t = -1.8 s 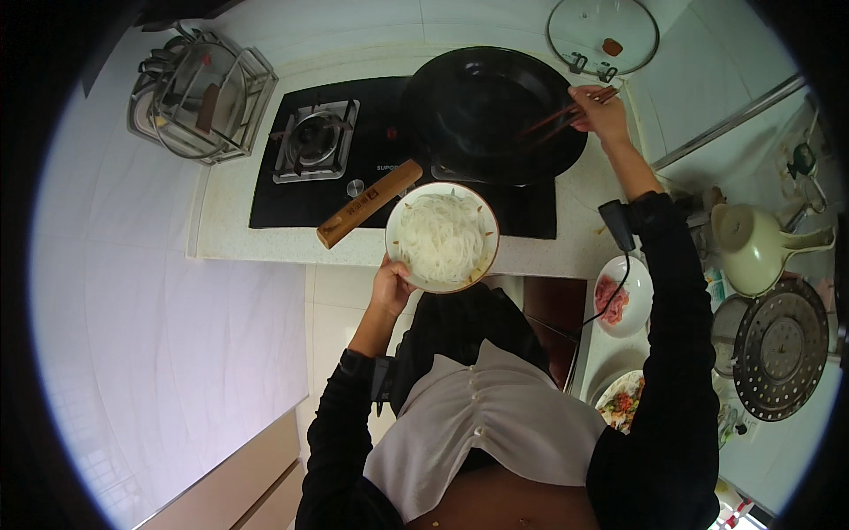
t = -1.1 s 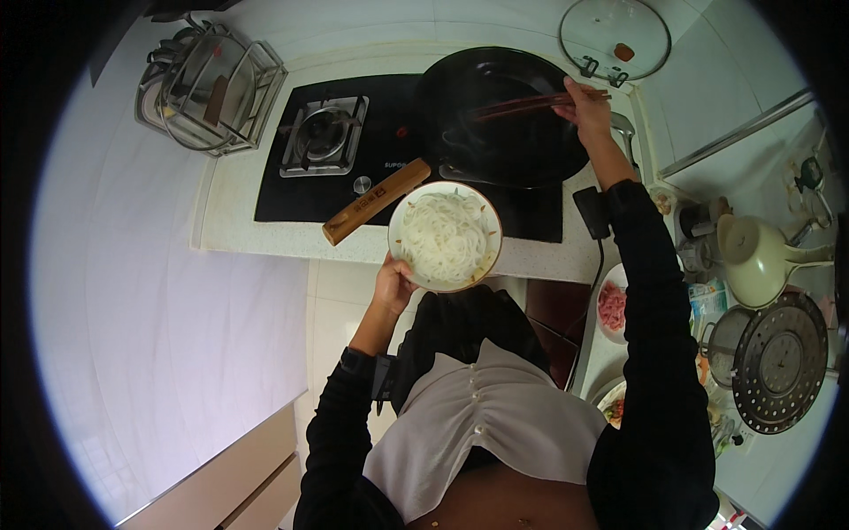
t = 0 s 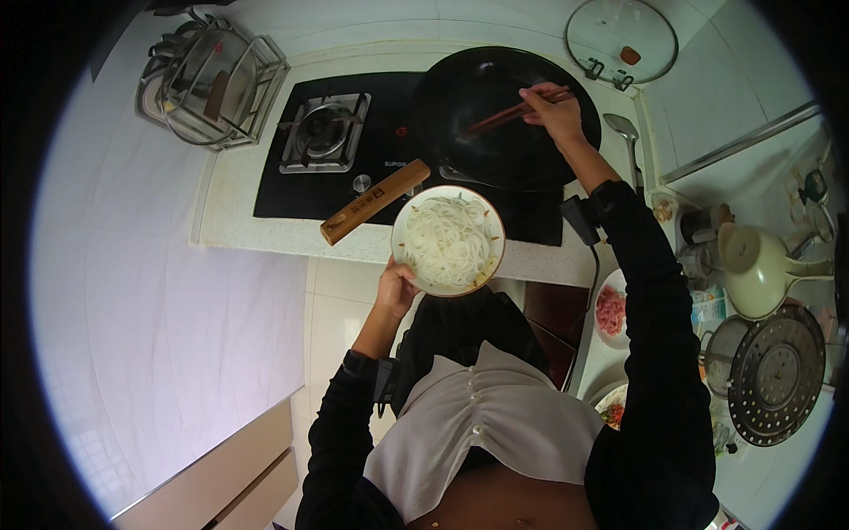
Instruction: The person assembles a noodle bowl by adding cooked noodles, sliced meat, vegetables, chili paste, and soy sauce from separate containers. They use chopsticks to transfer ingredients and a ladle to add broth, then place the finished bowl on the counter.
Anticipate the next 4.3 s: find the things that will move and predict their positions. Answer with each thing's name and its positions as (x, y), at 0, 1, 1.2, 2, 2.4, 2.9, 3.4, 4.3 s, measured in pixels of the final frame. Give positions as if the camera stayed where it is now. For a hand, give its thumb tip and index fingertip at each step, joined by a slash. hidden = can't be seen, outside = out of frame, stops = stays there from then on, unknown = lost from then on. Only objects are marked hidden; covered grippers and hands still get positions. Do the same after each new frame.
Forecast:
long reddish wooden chopsticks: (517, 111) (530, 109) (530, 102) (515, 131) (546, 139) (540, 143) (558, 173) (560, 226)
right hand: (523, 90)/(527, 93) (555, 84)/(555, 88) (539, 80)/(542, 85) (549, 101)/(553, 103) (576, 108)/(574, 112) (539, 140)/(538, 140) (585, 158)/(579, 166) (583, 205)/(574, 210)

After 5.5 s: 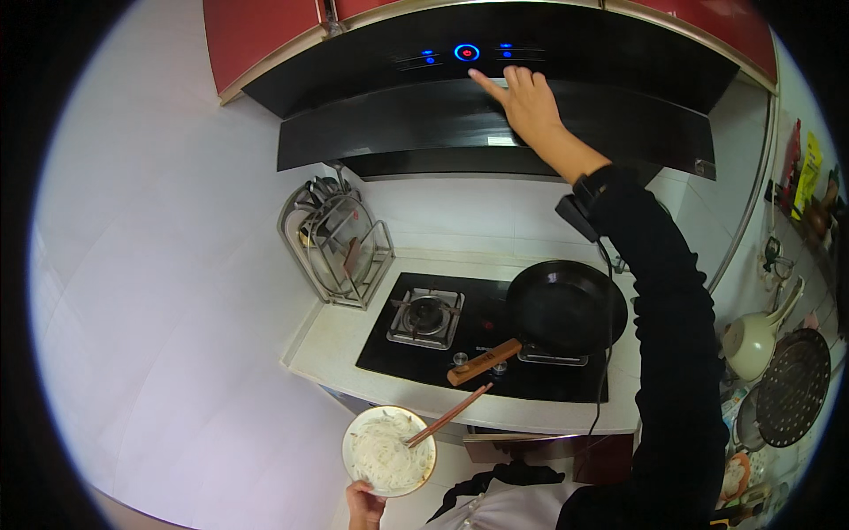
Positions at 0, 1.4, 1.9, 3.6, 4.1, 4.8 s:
bowl of white noodles: (389, 450) (388, 437) (402, 440) (566, 407) (594, 395) (601, 376)
long reddish wooden chopsticks: (448, 416) (458, 415) (480, 458) (625, 439) (656, 404) (660, 371)
white bowl of sliced raw meat: (590, 404) (590, 404) (590, 404) (622, 462) stops
left hand: (367, 485)/(374, 461) (355, 467)/(368, 442) (355, 454)/(383, 439) (531, 403)/(554, 399) (564, 404)/(579, 401) (580, 385)/(594, 379)
right hand: (517, 95)/(474, 69) (528, 68)/(482, 48) (626, 355)/(635, 324) (600, 497)/(606, 493) (592, 491)/(584, 502) (678, 413)/(676, 414)

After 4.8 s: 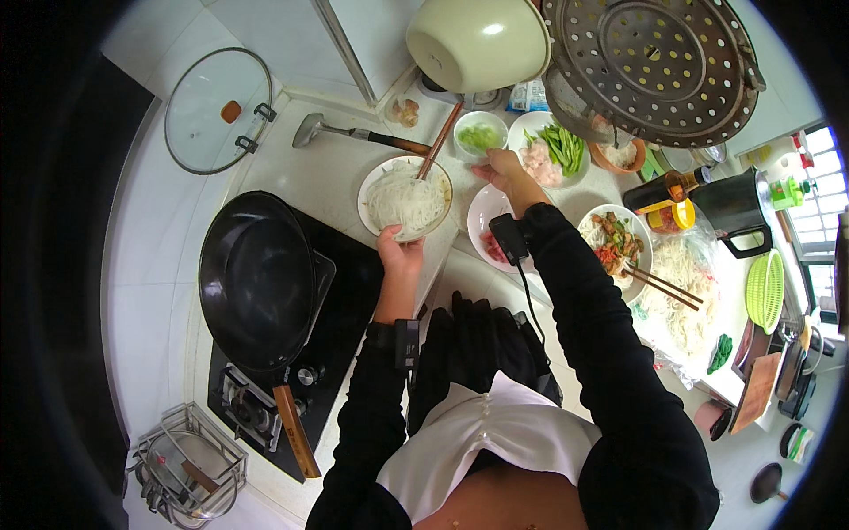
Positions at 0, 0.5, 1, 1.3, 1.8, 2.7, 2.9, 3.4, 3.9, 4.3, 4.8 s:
small bowl of chopped scallions: (480, 136) (491, 132) (546, 278) (571, 303) (596, 293) (580, 299) (577, 285) (538, 278) (526, 279) (467, 265) (411, 253)
clear plastic wrap: (480, 135) (491, 131) (549, 279) (574, 303) (585, 296) (561, 311) (554, 300) (514, 294) (500, 299) (458, 292) (395, 274)
left hand: (399, 226)/(398, 211) (398, 235)/(357, 219) (531, 264)/(540, 249) (548, 284)/(559, 274) (555, 292)/(564, 284) (547, 289)/(555, 277) (538, 277)/(553, 266) (500, 278)/(516, 266) (485, 280)/(502, 266) (434, 278)/(436, 265) (370, 266)/(384, 249)
right hand: (485, 148)/(482, 151) (506, 145)/(503, 156) (566, 291)/(566, 276) (594, 308)/(590, 312) (588, 345)/(593, 337) (603, 310)/(599, 302) (640, 264)/(635, 256) (648, 240)/(643, 234) (614, 251)/(608, 242) (487, 282)/(483, 275) (403, 210)/(398, 203)

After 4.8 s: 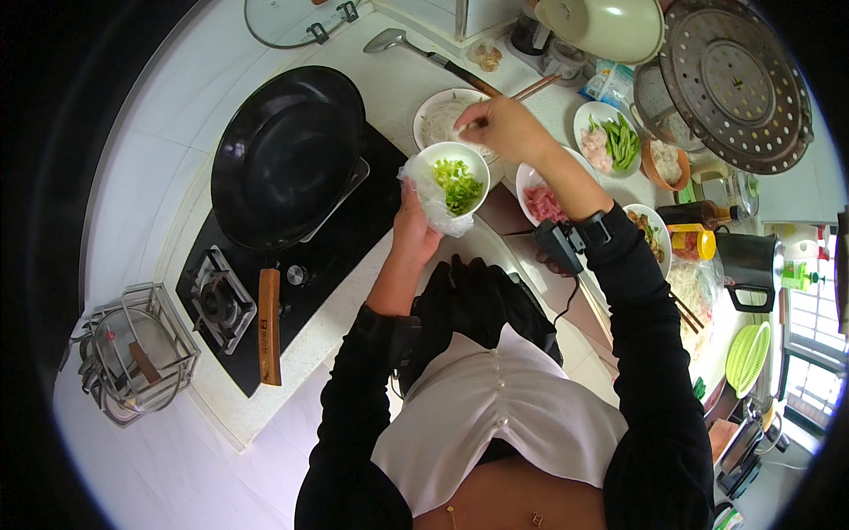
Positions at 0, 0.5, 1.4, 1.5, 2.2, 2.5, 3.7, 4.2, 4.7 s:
small bowl of chopped scallions: (452, 182) (434, 190) (465, 199) (470, 203) (484, 204) (537, 176) (555, 101) stops
clear plastic wrap: (428, 197) (412, 209) (460, 208) (470, 206) (487, 201) (538, 174) (555, 100) stops
left hand: (407, 181)/(424, 170) (389, 189)/(411, 179) (431, 193)/(445, 188) (437, 192)/(452, 187) (448, 183)/(469, 184) (483, 171)/(481, 173) (464, 176)/(473, 180) (519, 210)/(525, 204) (582, 262)/(583, 250)
right hand: (466, 135)/(461, 127) (469, 104)/(464, 100) (475, 199)/(473, 200) (499, 187)/(494, 187) (529, 187)/(517, 191) (567, 190)/(560, 184) (597, 169)/(591, 159) (695, 254)/(712, 229) (694, 244)/(708, 228)

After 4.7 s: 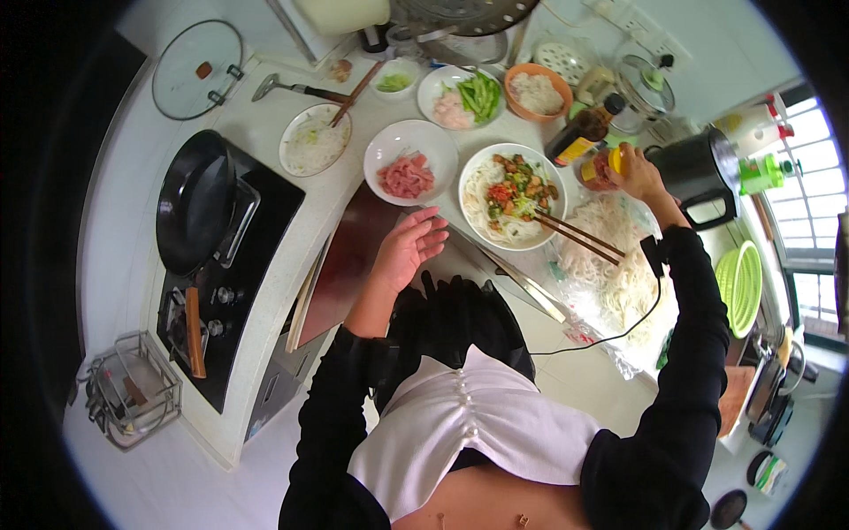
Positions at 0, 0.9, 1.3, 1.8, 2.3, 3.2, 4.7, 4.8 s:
long reddish wooden chopsticks: (356, 94) (356, 94) (356, 94) (356, 94) (356, 94) (353, 93) (325, 131) (326, 131)
jar of red chili paste: (601, 170) (337, 263) (271, 322) (269, 306) (247, 286) (272, 209) (280, 186) (279, 186)
yellow jar lid: (617, 160) (307, 263) (227, 327) (200, 311) (268, 226) (251, 224) stops
left hand: (426, 225)/(435, 213) (368, 298)/(351, 212) (278, 360)/(310, 289) (278, 342)/(274, 271) (262, 320)/(237, 267) (294, 229)/(247, 198) (302, 203)/(254, 170) (301, 204)/(253, 171)
right hand: (608, 169)/(624, 146) (354, 289)/(327, 230) (299, 328)/(255, 339) (240, 326)/(235, 286) (284, 240)/(283, 207) (332, 93)/(339, 103) (317, 108)/(321, 126) (321, 103)/(324, 121)

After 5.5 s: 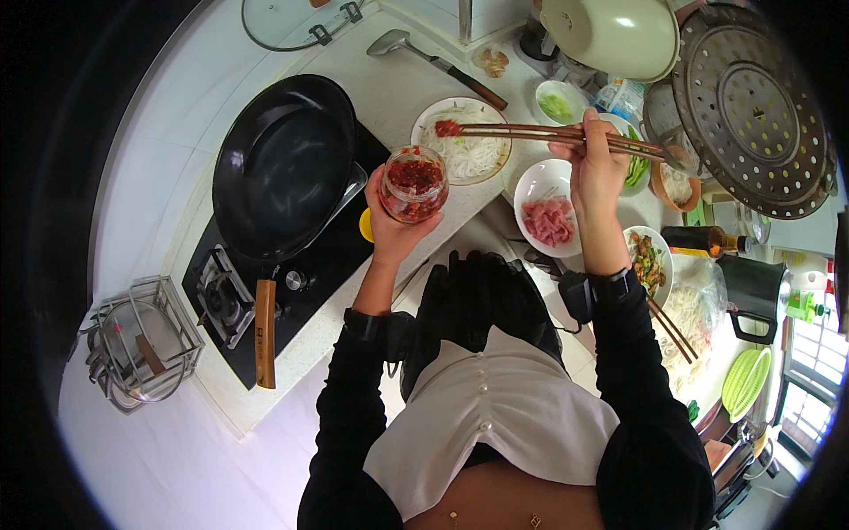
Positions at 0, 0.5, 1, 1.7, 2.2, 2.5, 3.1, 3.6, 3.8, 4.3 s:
long reddish wooden chopsticks: (554, 135) (531, 150) (542, 161) stops
jar of red chili paste: (413, 185) (378, 237) (347, 291) (439, 309) (571, 378) (659, 374) (684, 400) (709, 358) (715, 347) (696, 259)
yellow jar lid: (367, 225) (367, 225) (367, 225) (464, 350) (617, 426) (703, 420) (723, 440) (743, 390) (743, 375) (715, 260)
left hand: (440, 217)/(383, 167) (412, 263)/(348, 221) (381, 316)/(321, 277) (451, 339)/(432, 275) (539, 399)/(592, 361) (636, 388)/(671, 329) (657, 412)/(703, 372) (686, 376)/(716, 320) (700, 369)/(725, 305) (563, 292)/(558, 264)
right hand: (590, 117)/(576, 128) (524, 131)/(523, 142) (401, 241)/(403, 199) (460, 353)/(449, 303) (572, 407)/(576, 390) (666, 392)/(683, 382) (687, 422)/(697, 412) (719, 381)/(744, 337) (724, 363)/(743, 333) (701, 255)/(716, 238)

